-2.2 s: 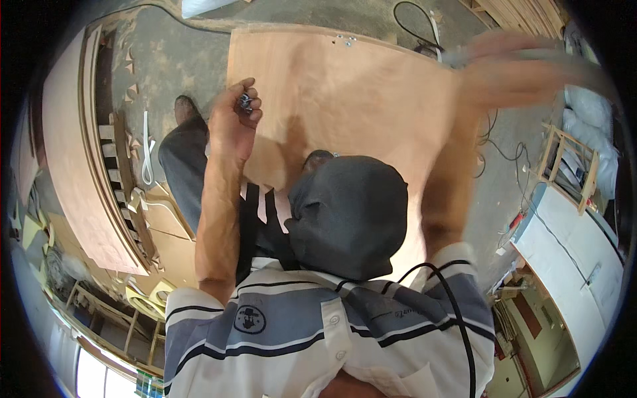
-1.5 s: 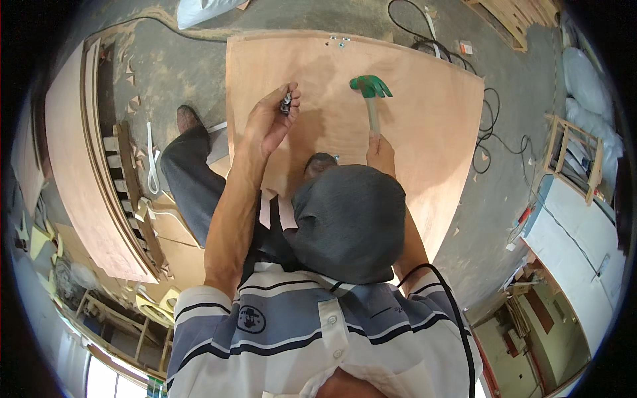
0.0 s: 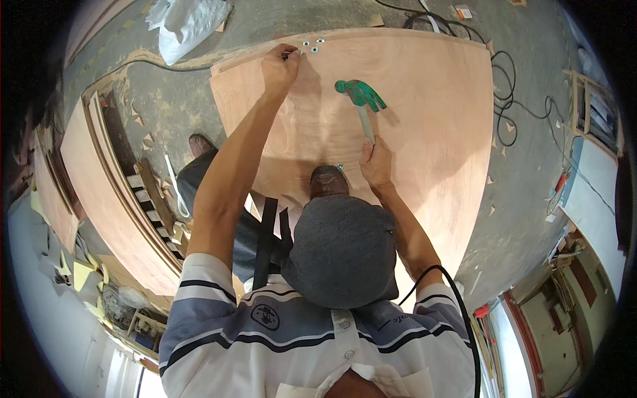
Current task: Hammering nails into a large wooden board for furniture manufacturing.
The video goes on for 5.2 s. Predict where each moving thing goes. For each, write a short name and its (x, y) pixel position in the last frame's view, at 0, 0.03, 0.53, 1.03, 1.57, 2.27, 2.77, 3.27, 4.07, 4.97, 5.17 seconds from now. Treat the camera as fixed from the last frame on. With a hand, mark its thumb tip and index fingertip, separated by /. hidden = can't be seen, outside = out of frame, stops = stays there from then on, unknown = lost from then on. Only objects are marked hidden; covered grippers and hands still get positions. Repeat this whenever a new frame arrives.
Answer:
green claw hammer: (363, 113) (364, 114) (363, 114) (356, 101) (332, 61) (355, 48) (320, 70) hidden (359, 99) (358, 126) (304, 135)
handful of metal fasteners: (286, 55) (287, 55) (287, 53) (271, 59) (216, 166) (204, 170) (210, 167) (221, 169) (209, 163) (95, 244) (78, 273)
left hand: (298, 51)/(296, 51) (299, 52)/(296, 51) (298, 52)/(296, 52) (286, 53)/(283, 55) (207, 153)/(211, 145) (192, 158)/(199, 150) (197, 154)/(205, 148) (210, 156)/(218, 152) (192, 146)/(201, 155) (90, 239)/(96, 230) (74, 263)/(76, 258)
right hand: (366, 141)/(370, 144) (366, 142)/(371, 144) (366, 141)/(370, 143) (368, 129)/(371, 132) (347, 86)/(350, 93) (363, 79)/(365, 84) (335, 99)/(342, 92) outside (385, 119)/(406, 121) (357, 145)/(366, 158) (307, 157)/(320, 179)

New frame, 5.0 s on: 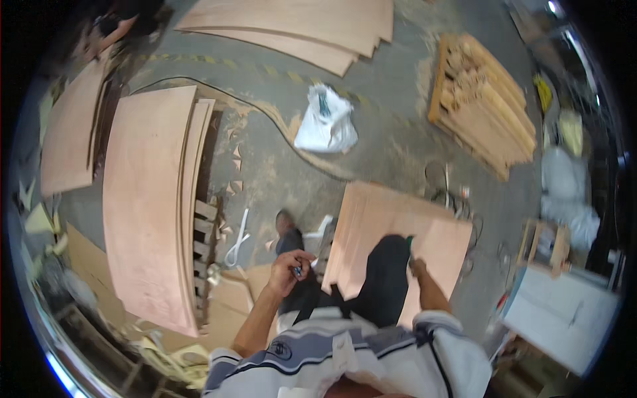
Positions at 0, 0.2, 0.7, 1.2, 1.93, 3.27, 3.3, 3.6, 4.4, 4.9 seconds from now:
green claw hammer: (411, 254) (400, 253) (365, 248) (371, 108) (376, 36) (303, 50) (304, 49) (300, 20) outside outside
handful of metal fasteners: (298, 269) (242, 283) (222, 161) hidden hidden hidden hidden hidden hidden hidden
large plywood board: (294, 20) (294, 20) (294, 20) (294, 20) (294, 20) (294, 20) (294, 20) outside outside outside
left hand: (297, 263)/(311, 260) (244, 272)/(254, 269) (229, 137)/(244, 136) (243, 34)/(242, 46) outside (262, 7)/(256, 7) (260, 7)/(255, 8) (228, 4)/(227, 11) outside outside
right hand: (408, 262)/(410, 269) (399, 263)/(401, 274) (361, 235)/(365, 241) (371, 110)/(370, 116) (361, 36)/(360, 40) (312, 46)/(306, 46) (310, 45)/(305, 44) (305, 16)/(299, 16) outside outside

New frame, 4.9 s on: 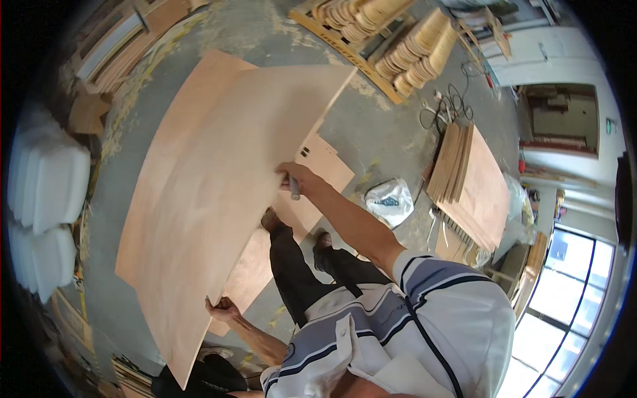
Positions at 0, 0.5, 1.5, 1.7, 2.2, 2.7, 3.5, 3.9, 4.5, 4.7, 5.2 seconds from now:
green claw hammer: (297, 179) (375, 216) (384, 201) (414, 175) (484, 196) (522, 242) (525, 257) (521, 261) (503, 255) (502, 246) (500, 239)
large plywood board: (224, 189) (277, 207) (317, 190) (334, 186) (432, 192) (498, 215) (518, 232) (515, 236) (498, 215) (498, 209) (496, 202)
left hand: (205, 300)/(211, 301) (230, 309)/(237, 311) (222, 299)/(228, 307) (233, 287)/(242, 304) (365, 252)/(367, 264) (481, 221)/(481, 228) (521, 234)/(520, 238) (516, 244)/(515, 246) (500, 234)/(498, 236) (499, 229)/(498, 231) (495, 220)/(494, 225)
right hand: (277, 169)/(277, 169) (364, 195)/(360, 197) (382, 180)/(381, 180) (400, 171)/(398, 170) (483, 186)/(481, 188) (528, 232)/(525, 231) (529, 249)/(527, 249) (523, 254)/(522, 254) (504, 249)/(504, 248) (504, 241)/(503, 240) (502, 234)/(501, 233)

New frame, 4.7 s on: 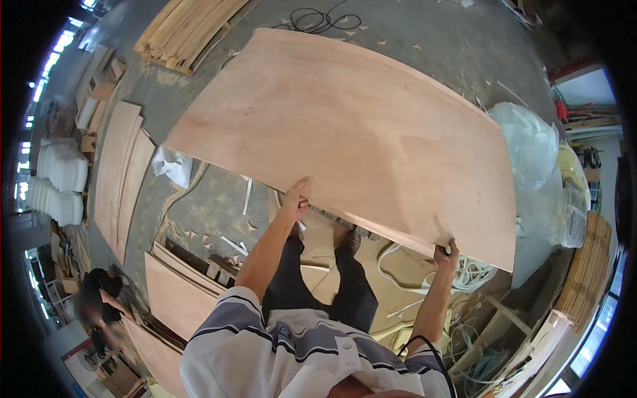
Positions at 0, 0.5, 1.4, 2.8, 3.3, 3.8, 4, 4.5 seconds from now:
green claw hammer: (446, 250) (440, 230) (418, 318) (484, 235) (479, 239) (478, 238) (477, 235) (478, 241)
handful of metal fasteners: hidden hidden (284, 236) hidden hidden (452, 268) (453, 272) (496, 230)
large plywood board: (358, 137) (357, 123) (385, 153) (422, 165) (433, 174) (443, 181) (446, 178) (459, 183)
left hand: (306, 179)/(305, 185) (307, 161)/(302, 172) (287, 228)/(288, 228) (276, 291)/(281, 295) (310, 306)/(314, 310) (459, 256)/(451, 260) (459, 260)/(452, 264) (501, 225)/(497, 225)
right hand: (453, 237)/(451, 234) (447, 218)/(443, 215) (415, 315)/(413, 319) (474, 241)/(474, 241) (468, 245)/(470, 245) (468, 243)/(470, 243) (466, 240)/(469, 241) (467, 246)/(470, 247)

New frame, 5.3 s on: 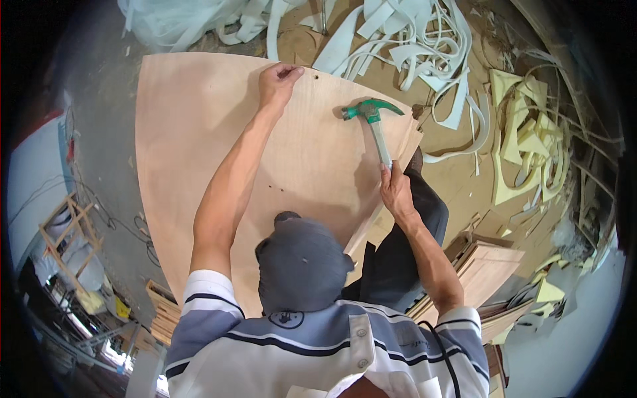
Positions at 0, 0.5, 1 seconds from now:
right hand: (384, 167)/(388, 170) (368, 173)/(373, 181) (366, 175)/(368, 184)

